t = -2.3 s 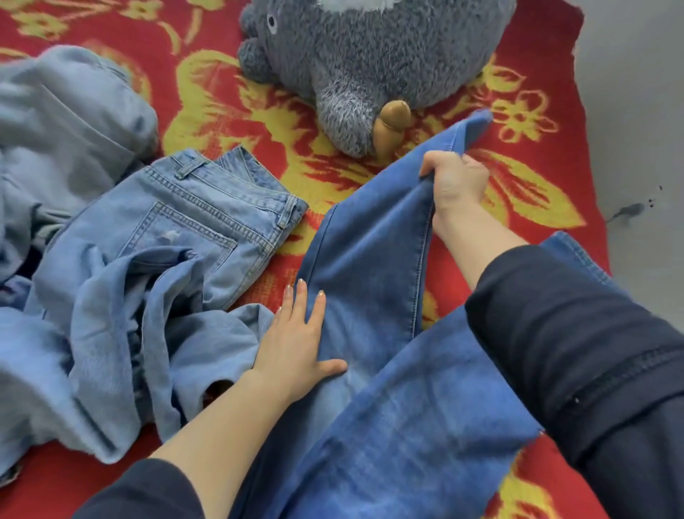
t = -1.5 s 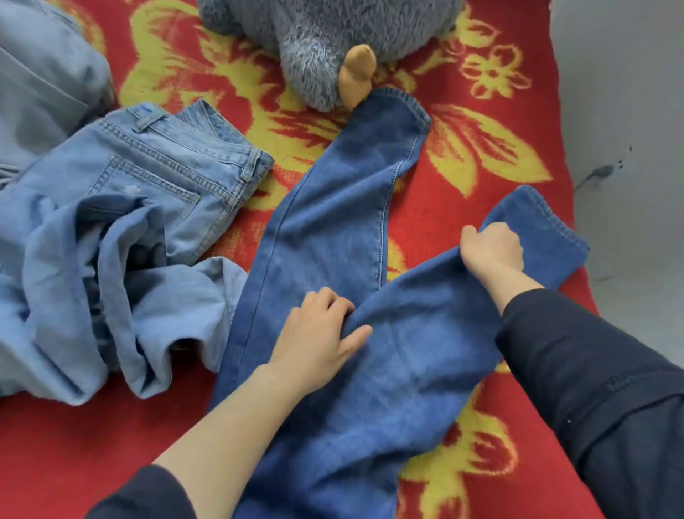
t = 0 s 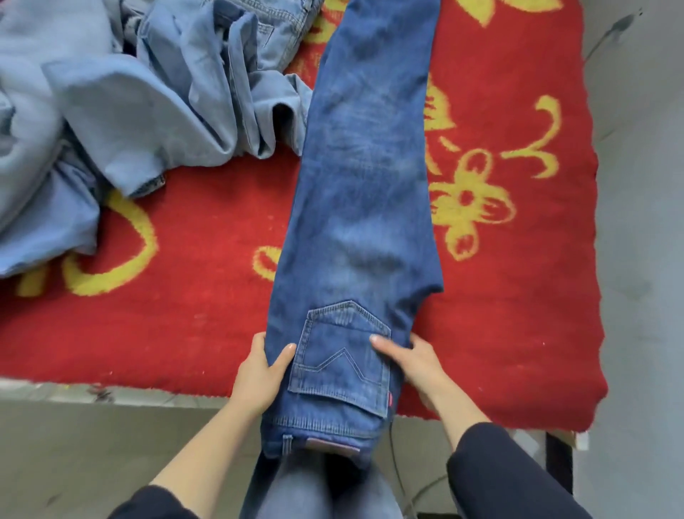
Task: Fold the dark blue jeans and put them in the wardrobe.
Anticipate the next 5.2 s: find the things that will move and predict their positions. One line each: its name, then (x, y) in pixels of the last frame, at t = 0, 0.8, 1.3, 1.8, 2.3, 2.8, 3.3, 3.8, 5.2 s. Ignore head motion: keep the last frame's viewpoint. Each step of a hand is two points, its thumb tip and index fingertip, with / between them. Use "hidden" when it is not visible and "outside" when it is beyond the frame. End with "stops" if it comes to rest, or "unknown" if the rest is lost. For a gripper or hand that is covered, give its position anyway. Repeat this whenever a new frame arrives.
dark blue jeans: (358, 214) (386, 372) (398, 270) (405, 152) (393, 169) (393, 170) (401, 337) (418, 280) (403, 350)
left hand: (293, 343)/(281, 338) (337, 510)/(342, 495) (322, 230)/(339, 243) (359, 7)/(348, 7) (367, 294)/(364, 253) (334, 276)/(362, 255) (336, 410)/(355, 414) (373, 215)/(383, 211) (364, 306)/(359, 279)
right hand: (372, 339)/(379, 332) (446, 498)/(450, 462) (452, 292)/(450, 293) (462, 100)/(475, 98) (400, 285)/(411, 243) (414, 290)/(406, 253) (445, 425)/(448, 417) (457, 238)/(455, 231) (407, 309)/(402, 283)

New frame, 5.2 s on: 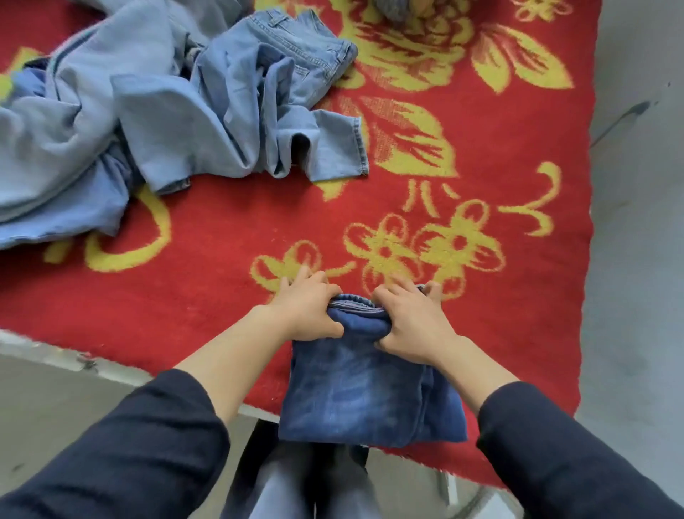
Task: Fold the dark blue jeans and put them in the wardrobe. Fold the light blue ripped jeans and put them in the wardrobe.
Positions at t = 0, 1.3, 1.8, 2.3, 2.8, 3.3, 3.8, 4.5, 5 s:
dark blue jeans: (369, 375) hidden hidden outside outside outside outside outside outside
right hand: (380, 336)/(380, 310) outside unknown

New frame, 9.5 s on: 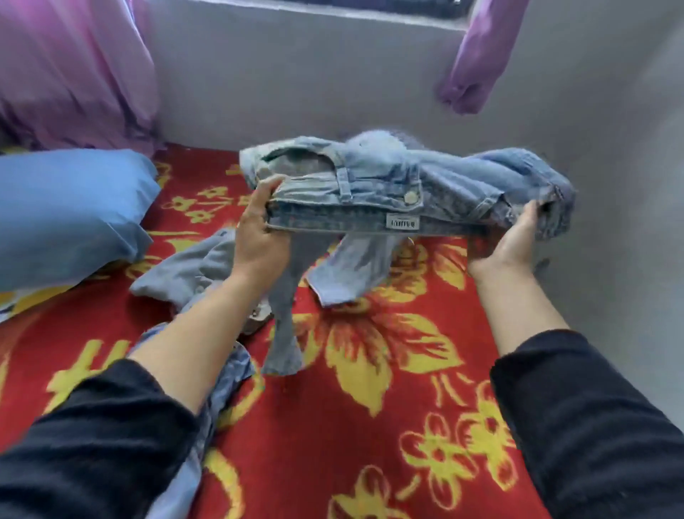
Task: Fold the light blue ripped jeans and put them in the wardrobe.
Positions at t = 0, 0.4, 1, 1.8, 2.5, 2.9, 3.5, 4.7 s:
light blue ripped jeans: (385, 198) (351, 391) (341, 448) (349, 496) (322, 432) (308, 404) (331, 399) (353, 386)
left hand: (297, 212)/(294, 182) (253, 515)/(284, 473) outside outside/(275, 515) (277, 391)/(260, 369) (264, 366)/(250, 352) (269, 360)/(253, 354) (345, 320)/(345, 313)
right hand: (524, 187)/(493, 198) (431, 479)/(438, 499) outside (424, 518)/(429, 510) (296, 337)/(298, 327) (286, 312)/(290, 310) (326, 300)/(329, 300) (382, 294)/(387, 287)

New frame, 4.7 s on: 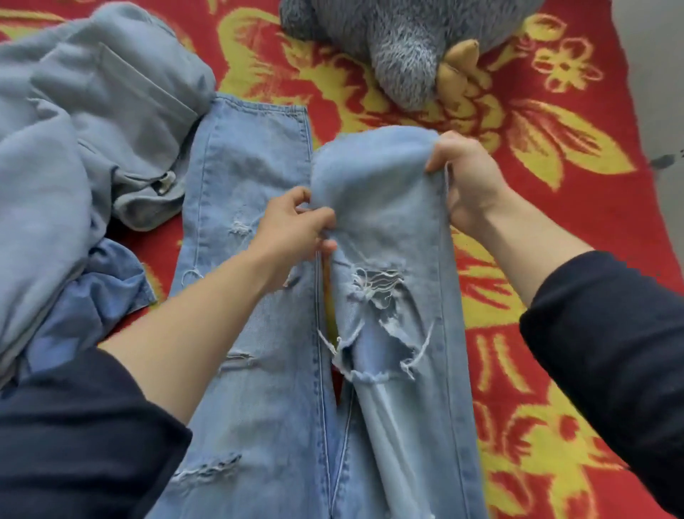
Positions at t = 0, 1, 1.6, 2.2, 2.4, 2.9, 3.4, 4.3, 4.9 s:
light blue ripped jeans: (331, 353) (326, 421) (309, 493) outside outside (210, 500) (246, 440) (253, 375) (246, 338)
left hand: (330, 221)/(332, 207) (349, 413)/(347, 370) outside outside outside outside (151, 502)/(159, 479) (177, 351)/(135, 306) (179, 319)/(158, 341)
right hand: (420, 171)/(433, 157) (475, 362)/(487, 372) outside/(496, 515) outside outside/(138, 454) (232, 487)/(236, 450) (238, 315)/(277, 303) (233, 204)/(250, 197) (249, 121)/(266, 137)

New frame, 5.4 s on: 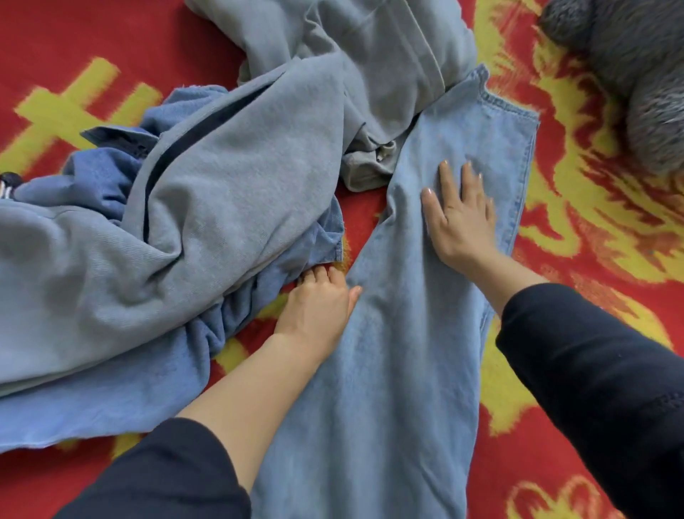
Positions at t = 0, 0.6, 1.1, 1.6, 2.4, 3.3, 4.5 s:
light blue ripped jeans: (411, 332) (370, 414) (357, 483) outside outside (391, 393) outside
left hand: (353, 289)/(324, 294) (302, 447)/(284, 374) outside outside (285, 472)/(317, 497) outside/(333, 490) outside
right hand: (426, 191)/(445, 161) (438, 413)/(491, 385) outside outside outside outside/(401, 508) outside

